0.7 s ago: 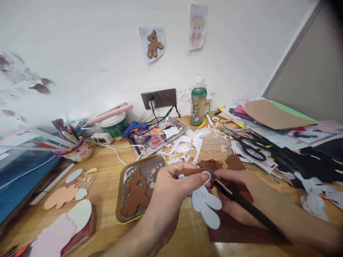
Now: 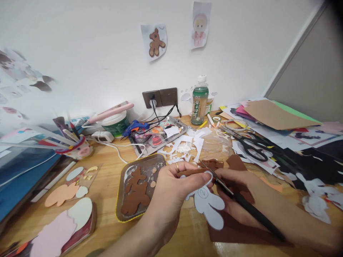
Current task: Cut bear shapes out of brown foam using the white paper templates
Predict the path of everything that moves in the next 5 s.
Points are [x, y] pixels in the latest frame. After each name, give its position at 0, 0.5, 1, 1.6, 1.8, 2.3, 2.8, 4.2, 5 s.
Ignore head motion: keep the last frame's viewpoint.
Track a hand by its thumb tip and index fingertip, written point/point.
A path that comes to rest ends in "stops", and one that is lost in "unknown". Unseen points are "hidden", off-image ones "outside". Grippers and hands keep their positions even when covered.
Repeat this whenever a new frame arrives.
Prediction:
white paper bear template with brown foam piece: [204, 196] [204, 196] [200, 194] [189, 171] [188, 172] [187, 178] [190, 181] [204, 190] [207, 197]
black-handled scissors: [236, 197] [236, 197] [240, 196] [235, 191] [232, 194] [234, 198] [235, 193] [242, 200] [241, 203]
left hand: [214, 178]/[206, 177] [214, 176]/[204, 177] [213, 173]/[206, 175] [206, 168]/[200, 162] [207, 167]/[202, 170] [208, 169]/[201, 172] [206, 168]/[204, 171] [211, 171]/[205, 175] [214, 178]/[210, 180]
right hand: [216, 202]/[203, 189] [215, 200]/[205, 189] [220, 201]/[217, 198] [215, 196]/[219, 195] [215, 201]/[216, 199] [217, 215]/[210, 200] [215, 204]/[210, 203] [229, 222]/[220, 212] [222, 221]/[221, 213]

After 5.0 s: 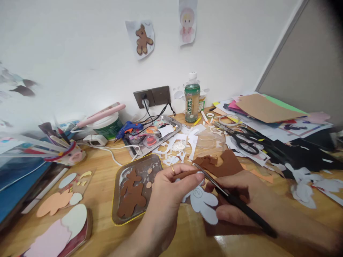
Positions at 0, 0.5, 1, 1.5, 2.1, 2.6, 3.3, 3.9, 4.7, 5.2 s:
white paper bear template with brown foam piece: [198, 195] [198, 196] [197, 197] [196, 199] [188, 188] [179, 176] [188, 182] [188, 185] [186, 184] [187, 174]
black-handled scissors: [232, 198] [233, 199] [236, 200] [238, 202] [237, 198] [242, 184] [231, 202] [232, 202] [232, 201] [235, 200]
left hand: [205, 175]/[201, 177] [206, 174]/[201, 176] [208, 177]/[203, 177] [210, 184]/[201, 177] [201, 169]/[190, 168] [193, 163]/[190, 173] [205, 174]/[201, 184] [206, 175]/[201, 185] [206, 174]/[202, 181] [205, 175]/[199, 185]
right hand: [214, 217]/[213, 209] [215, 215]/[217, 212] [217, 215]/[224, 213] [220, 218]/[237, 214] [220, 215]/[221, 208] [219, 184]/[213, 185] [211, 218]/[213, 209] [213, 223]/[212, 209] [216, 219]/[216, 208] [217, 214]/[221, 207]

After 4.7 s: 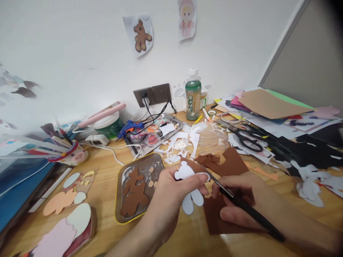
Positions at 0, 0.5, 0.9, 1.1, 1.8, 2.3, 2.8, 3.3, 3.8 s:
white paper bear template with brown foam piece: [188, 183] [189, 173] [190, 171] [191, 171] [191, 169] [194, 170] [195, 172] [198, 176] [200, 179]
left hand: [209, 173]/[204, 181] [207, 174]/[202, 184] [207, 173]/[202, 179] [208, 176]/[204, 183] [205, 169]/[200, 175] [204, 171]/[202, 178] [205, 173]/[203, 180] [208, 177]/[205, 186] [209, 181]/[210, 186]
right hand: [220, 218]/[220, 207] [220, 213]/[225, 206] [221, 219]/[220, 207] [220, 217]/[217, 203] [221, 217]/[228, 211] [222, 220]/[224, 212] [223, 224]/[219, 211] [223, 224]/[226, 213] unknown

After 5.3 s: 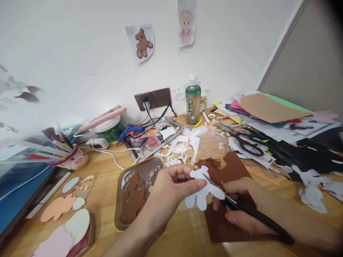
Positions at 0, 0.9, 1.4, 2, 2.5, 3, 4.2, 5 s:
white paper bear template with brown foam piece: [203, 187] [208, 194] [210, 194] stops
left hand: [209, 181]/[200, 182] [211, 182]/[206, 186] [215, 184]/[206, 188] [215, 186]/[206, 190] [214, 184]/[208, 188] [212, 184]/[205, 189] [208, 178]/[204, 184] [206, 177]/[203, 183]
right hand: [228, 219]/[222, 217] [223, 218]/[214, 212] [226, 215]/[222, 214] [227, 219]/[226, 219] [224, 212]/[224, 216] [224, 211]/[225, 217] [232, 236]/[232, 223] [230, 234]/[226, 224]

